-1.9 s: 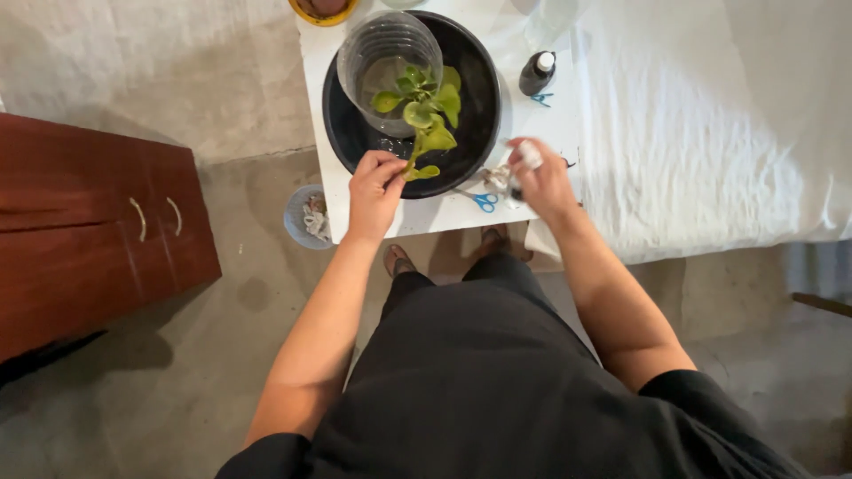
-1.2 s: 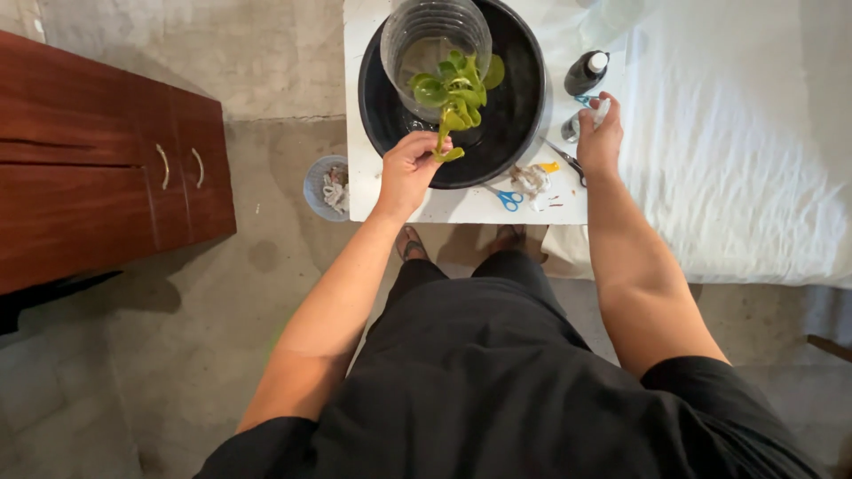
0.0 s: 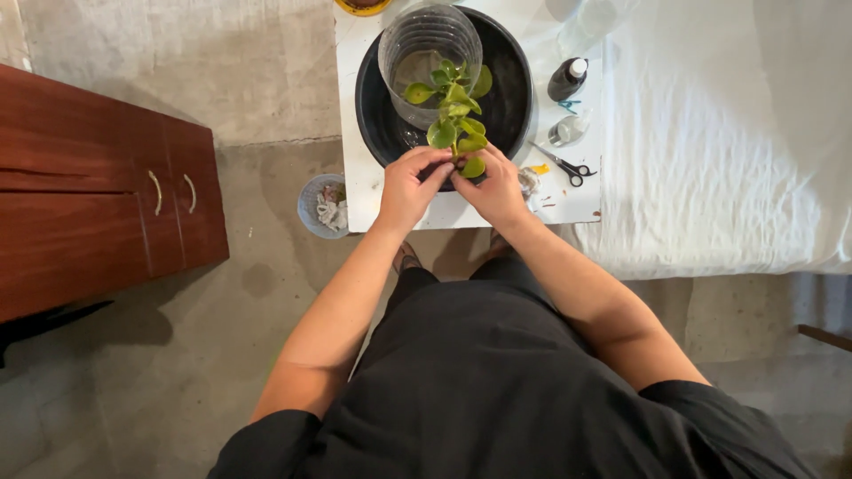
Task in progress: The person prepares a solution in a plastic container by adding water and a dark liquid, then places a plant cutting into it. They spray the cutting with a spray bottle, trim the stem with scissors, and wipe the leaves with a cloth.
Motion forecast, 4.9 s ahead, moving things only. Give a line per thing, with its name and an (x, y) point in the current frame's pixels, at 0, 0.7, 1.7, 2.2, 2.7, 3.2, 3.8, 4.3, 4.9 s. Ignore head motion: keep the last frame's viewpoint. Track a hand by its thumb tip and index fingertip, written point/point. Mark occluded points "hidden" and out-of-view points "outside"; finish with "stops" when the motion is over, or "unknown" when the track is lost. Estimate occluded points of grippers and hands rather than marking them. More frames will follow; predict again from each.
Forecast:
leafy green plant cutting: (459, 126) (439, 141) (449, 136) (449, 128) (466, 131) (451, 123) (446, 119) (438, 127) (439, 135)
crumpled white cloth: (527, 184) hidden (533, 176) (542, 166) (479, 164) (463, 181) (455, 175) (518, 125) (493, 128)
left hand: (451, 167)/(452, 158) (440, 159)/(438, 148) (442, 150)/(449, 141) (446, 143)/(445, 135) (448, 134)/(452, 132) (446, 133)/(443, 125) (447, 129)/(440, 121) (438, 141)/(436, 125) (436, 150)/(438, 134)
right hand: (450, 170)/(460, 162) (480, 166)/(480, 156) (514, 187)/(541, 174) (547, 158)/(544, 143) (459, 172)/(479, 154) (463, 196)/(456, 171) (451, 190)/(452, 163) (521, 134)/(511, 109) (499, 132)/(477, 114)

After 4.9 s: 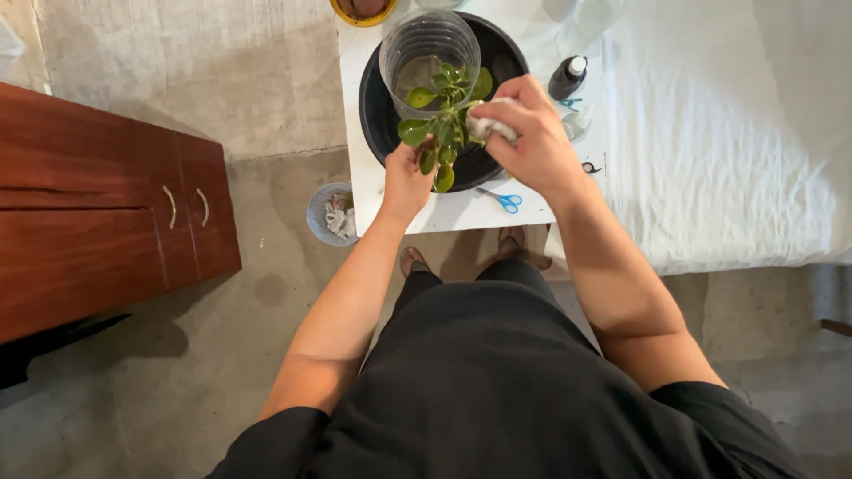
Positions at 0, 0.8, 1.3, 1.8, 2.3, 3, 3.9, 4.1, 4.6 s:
crumpled white cloth: (491, 124) (515, 125) (477, 161) (463, 170) (462, 179) (482, 189) (476, 177) (472, 183) (472, 156)
left hand: (439, 152)/(440, 136) (421, 140)/(435, 132) (443, 142)/(440, 137) (440, 144)/(439, 137) (440, 144)/(440, 135) (441, 142)/(433, 139) (451, 153)/(436, 145) (450, 148)/(440, 147) (445, 145)/(444, 143)
right hand: (498, 129)/(476, 112) (518, 133)/(504, 107) (472, 168)/(461, 140) (459, 178)/(451, 152) (456, 189)/(446, 163) (475, 195)/(461, 172) (471, 181)/(463, 152) (469, 186)/(459, 166) (465, 160)/(464, 142)

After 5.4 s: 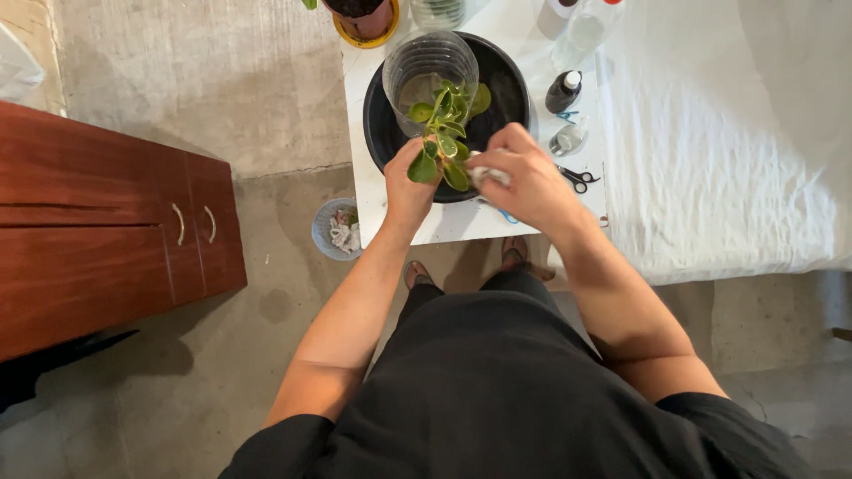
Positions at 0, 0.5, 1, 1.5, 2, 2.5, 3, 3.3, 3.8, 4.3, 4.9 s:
leafy green plant cutting: (441, 144) (443, 137) (435, 130) (439, 131) (439, 133) (443, 141) (443, 141) (445, 143) (443, 142) (449, 138) (442, 123)
crumpled white cloth: (487, 174) (499, 177) (464, 177) (461, 184) (474, 177) (497, 179) (511, 172) (490, 155) (493, 150) (487, 127) (500, 138)
left hand: (447, 154)/(445, 154) (434, 150)/(429, 162) (435, 147)/(430, 154) (429, 158)/(429, 155) (442, 158)/(435, 159) (436, 147)/(427, 168) (443, 148)/(428, 167) (446, 149)/(438, 169) (446, 151)/(439, 166) (456, 161)/(450, 161) (455, 149)/(444, 153)
right hand: (483, 180)/(471, 165) (497, 187)/(485, 164) (457, 183)/(452, 158) (454, 191)/(450, 164) (475, 179)/(458, 154) (495, 181)/(481, 161) (513, 174)/(499, 151) (483, 161)/(471, 146) (492, 158)/(475, 138) (497, 137)/(470, 134) (498, 146)/(489, 128)

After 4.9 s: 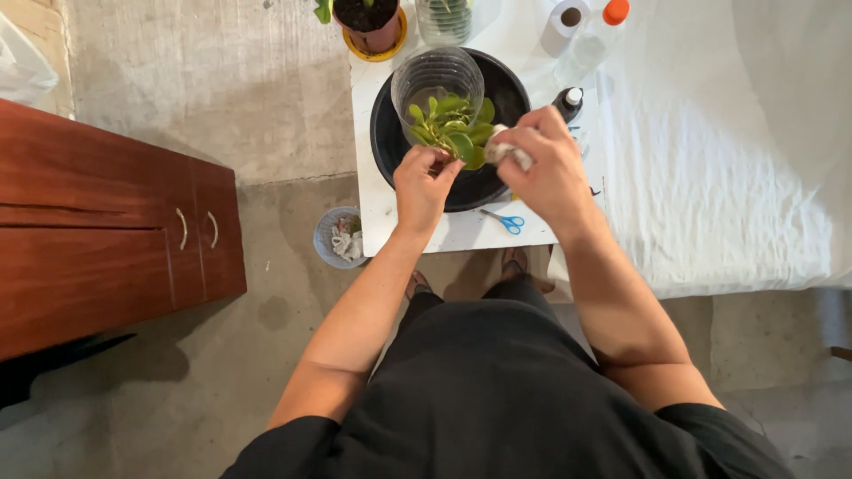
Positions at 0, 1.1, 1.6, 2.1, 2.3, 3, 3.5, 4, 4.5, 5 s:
crumpled white cloth: (506, 149) (509, 129) (503, 122) (491, 128) (498, 109) (493, 120) (500, 117) (469, 170) (463, 166) (462, 173)
left hand: (461, 160)/(449, 163) (462, 154)/(451, 158) (463, 161)/(456, 167) (462, 157)/(461, 169) (462, 159)/(462, 169) (455, 151)/(459, 159) (450, 153)/(456, 157) (444, 150)/(452, 151) stops
right hand: (504, 157)/(495, 139) (504, 142)/(494, 125) (496, 133)/(489, 122) (493, 140)/(477, 136) (499, 117)/(485, 113) (492, 133)/(480, 122) (498, 130)/(491, 116) (466, 182)/(454, 177) (465, 169)/(450, 164) (461, 177)/(446, 182)

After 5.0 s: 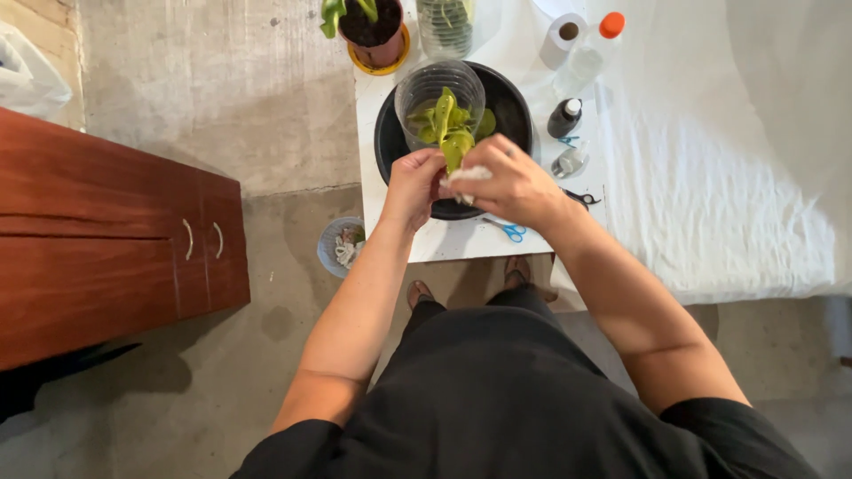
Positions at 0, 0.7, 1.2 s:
crumpled white cloth: (466, 181) (503, 115) (515, 128)
left hand: (446, 158)/(452, 160) (435, 146)/(447, 151) (431, 143)/(441, 146)
right hand: (465, 185)/(450, 189) (510, 121)/(488, 106) (512, 130)/(503, 121)

